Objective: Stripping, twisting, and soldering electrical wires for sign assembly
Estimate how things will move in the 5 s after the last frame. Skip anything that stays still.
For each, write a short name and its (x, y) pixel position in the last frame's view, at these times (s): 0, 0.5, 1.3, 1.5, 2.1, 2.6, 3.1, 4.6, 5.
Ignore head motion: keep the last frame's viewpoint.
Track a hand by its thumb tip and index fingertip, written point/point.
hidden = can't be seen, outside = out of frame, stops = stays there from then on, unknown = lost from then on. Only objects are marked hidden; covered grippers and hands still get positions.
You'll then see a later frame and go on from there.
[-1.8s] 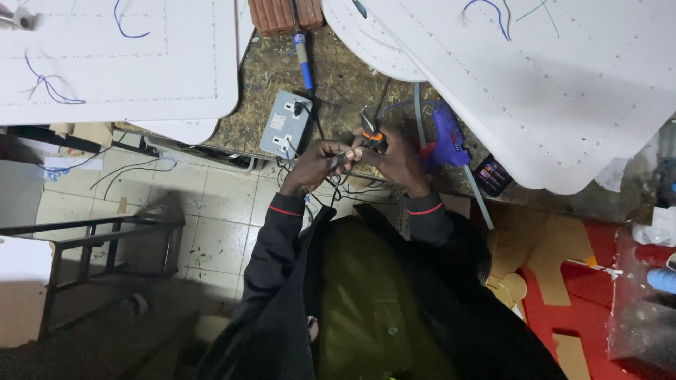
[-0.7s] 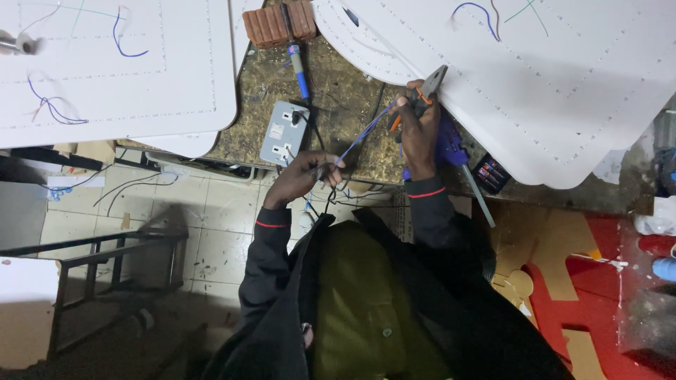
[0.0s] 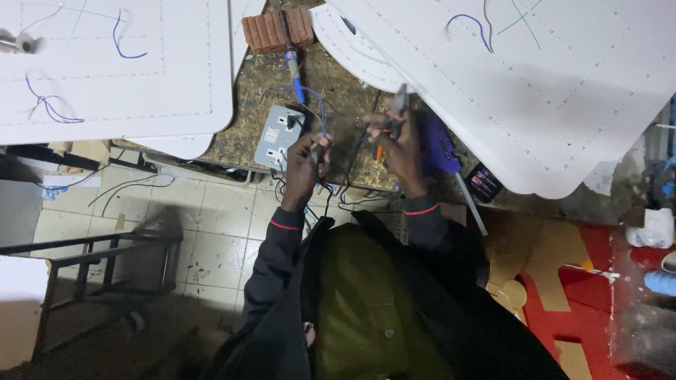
orange and black pliers: (395, 118) (352, 143) (348, 145) (351, 149) (356, 148) (357, 147) (350, 146) (359, 148) (358, 162)
black cable with blue and brown wires: (322, 142) (331, 133) (333, 144) (335, 145) (340, 146) (341, 144) (335, 147) (335, 150) (346, 158)
left hand: (322, 137)/(332, 138) (338, 126)/(342, 135) (337, 144)/(343, 128) (334, 144)/(342, 139) (343, 144)/(348, 143) (343, 143)/(353, 133) (340, 145)/(339, 124) (340, 148)/(339, 131) (342, 166)/(364, 151)
right hand: (370, 127)/(384, 105) (345, 153)/(346, 136) (340, 158)/(342, 141) (344, 159)/(344, 138) (336, 154)/(342, 155) (338, 158)/(341, 155) (337, 151)/(342, 155) (364, 156)/(358, 140) (356, 161)/(355, 143)

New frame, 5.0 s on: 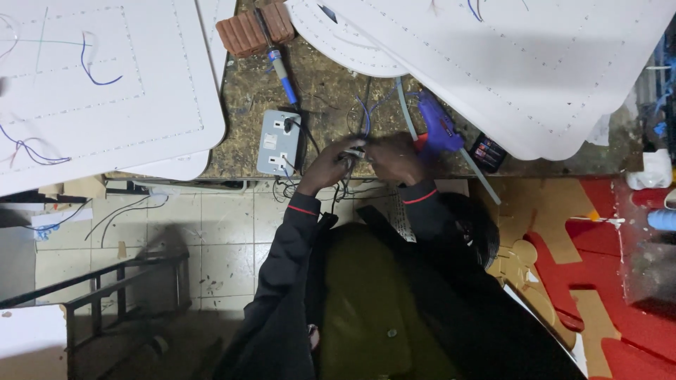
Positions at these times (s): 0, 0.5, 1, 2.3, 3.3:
orange and black pliers: (364, 153) (366, 153) (361, 155) (469, 207) (410, 207)
black cable with blue and brown wires: (352, 151) (347, 150) (332, 161) (442, 231) (368, 188)
left hand: (349, 159)/(369, 141) (351, 153)/(356, 146) (330, 152)/(331, 135) (445, 235)/(440, 220) (374, 186)/(373, 189)
right hand: (362, 152)/(358, 134) (367, 157)/(355, 133) (351, 168)/(354, 148) (446, 214)/(456, 199) (403, 224)/(401, 198)

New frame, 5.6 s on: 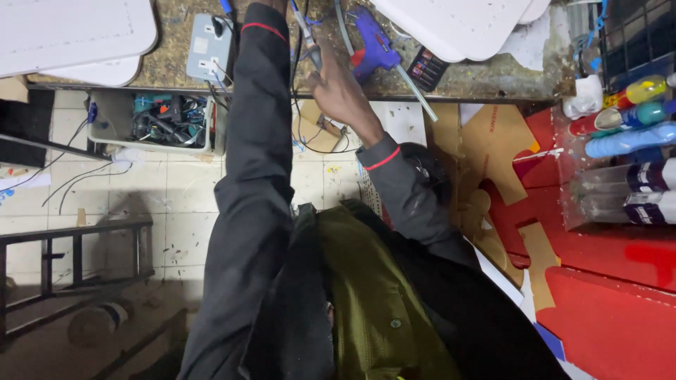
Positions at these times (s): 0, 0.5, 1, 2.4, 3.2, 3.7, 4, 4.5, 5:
orange and black pliers: (314, 53) (299, 83) (317, 151) (389, 87) (365, 122) (370, 88) (364, 83) (337, 88) (352, 104)
black cable with blue and brown wires: (303, 28) (284, 58) (284, 129) (322, 112) (252, 74) (321, 99) (307, 96) (292, 38) (311, 35)
right hand: (310, 75)/(311, 41) (305, 111)/(304, 77) (316, 172)/(305, 129) (373, 103)/(371, 74) (364, 141)/(359, 112) (356, 89)/(350, 77) (362, 75)/(351, 64) (314, 87)/(317, 90) (333, 100)/(333, 111)

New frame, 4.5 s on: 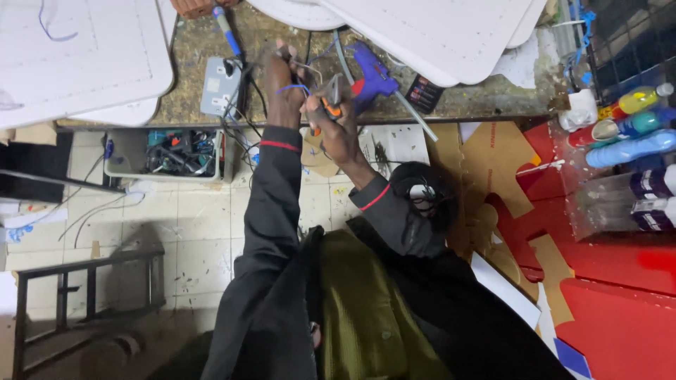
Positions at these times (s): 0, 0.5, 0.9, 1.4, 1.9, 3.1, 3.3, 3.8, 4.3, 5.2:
orange and black pliers: (331, 103) (345, 118) (400, 94) (411, 85) (366, 127) (313, 94) (304, 88) (293, 69) (301, 48) (312, 48)
black cable with blue and brown wires: (289, 61) (307, 58) (325, 98) (343, 106) (306, 101) (295, 95) (285, 87) (277, 66) (287, 46) (297, 60)
left hand: (283, 46)/(285, 50) (290, 30)/(302, 34) (333, 91)/(336, 85) (346, 105)/(350, 106) (304, 99)/(309, 96) (301, 94)/(297, 87) (292, 83)/(288, 78) (281, 56)/(280, 57) (292, 36)/(286, 33) (297, 55)/(301, 57)
right hand: (309, 104)/(312, 107) (327, 115)/(328, 126) (398, 78)/(381, 88) (414, 63)/(395, 65) (360, 121)/(358, 106) (302, 101)/(307, 84) (293, 98)/(299, 77) (288, 83)/(292, 55) (302, 68)/(301, 38) (318, 60)/(309, 37)

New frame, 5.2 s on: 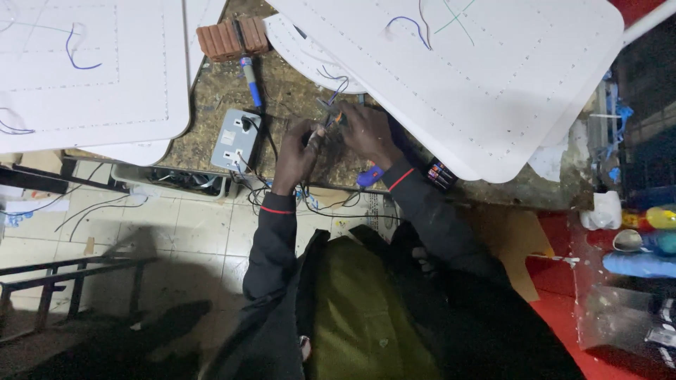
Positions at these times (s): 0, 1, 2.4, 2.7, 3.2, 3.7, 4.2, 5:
orange and black pliers: (337, 116) (339, 143) (287, 207) (302, 211) (366, 243) (388, 252) (378, 242) (468, 294)
black cable with blue and brown wires: (320, 129) (289, 128) (269, 196) (281, 207) (326, 228) (361, 239) (355, 220) (445, 249)
left hand: (321, 128)/(324, 128) (287, 116)/(293, 119) (271, 184)/(275, 183) (279, 196)/(283, 197) (326, 223)/(326, 225) (363, 232)/(363, 235) (356, 216)/(359, 218) (443, 242)/(440, 240)
right hand: (342, 127)/(335, 106) (328, 159)/(333, 136) (269, 207)/(272, 200) (286, 218)/(288, 212) (367, 255)/(366, 240) (385, 267)/(388, 233) (369, 243)/(371, 225) (460, 301)/(472, 287)

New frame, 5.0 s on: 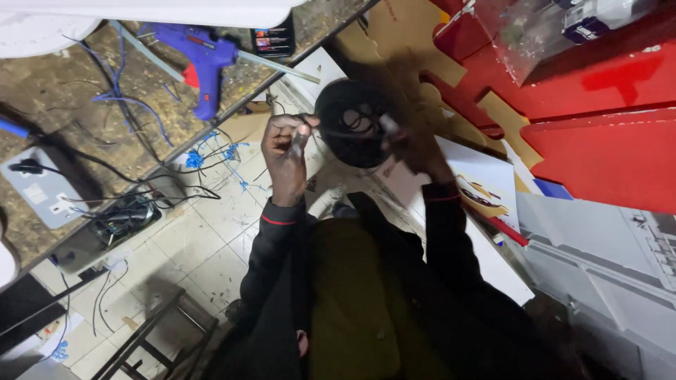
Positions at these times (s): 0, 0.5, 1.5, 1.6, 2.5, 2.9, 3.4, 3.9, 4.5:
orange and black pliers: (392, 131) (393, 119) (235, 188) (217, 191) (103, 133) (54, 88) (60, 85) (60, 85) hidden
black cable with blue and brown wires: (313, 127) (329, 149) (211, 186) (194, 198) (137, 221) (82, 202) (16, 196) outside outside
blue and grey soldering iron: (11, 127) (11, 127) (11, 127) (11, 127) (11, 127) (11, 127) (11, 127) outside (9, 101)
left hand: (306, 122)/(301, 123) (329, 145)/(330, 134) (216, 177)/(213, 165) (200, 190)/(196, 175) (134, 220)/(129, 206) (72, 202)/(82, 184) outside/(7, 187) outside outside
right hand: (387, 145)/(391, 123) (382, 124)/(385, 125) (227, 200)/(215, 179) (206, 204)/(199, 190) (113, 157)/(83, 130) (69, 105)/(32, 79) (52, 146)/(36, 142) (18, 134)/outside (37, 128)/(26, 117)

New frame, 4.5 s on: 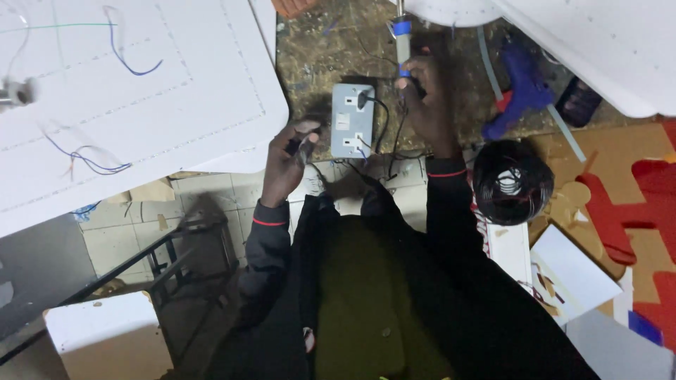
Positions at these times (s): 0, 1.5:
black cable with blue and brown wires: (312, 138) (324, 189)
blue and grey soldering iron: (402, 44) (398, 155)
left hand: (316, 134)/(317, 122) (323, 192)/(327, 181)
right hand: (404, 76)/(407, 65) (400, 197)/(406, 187)

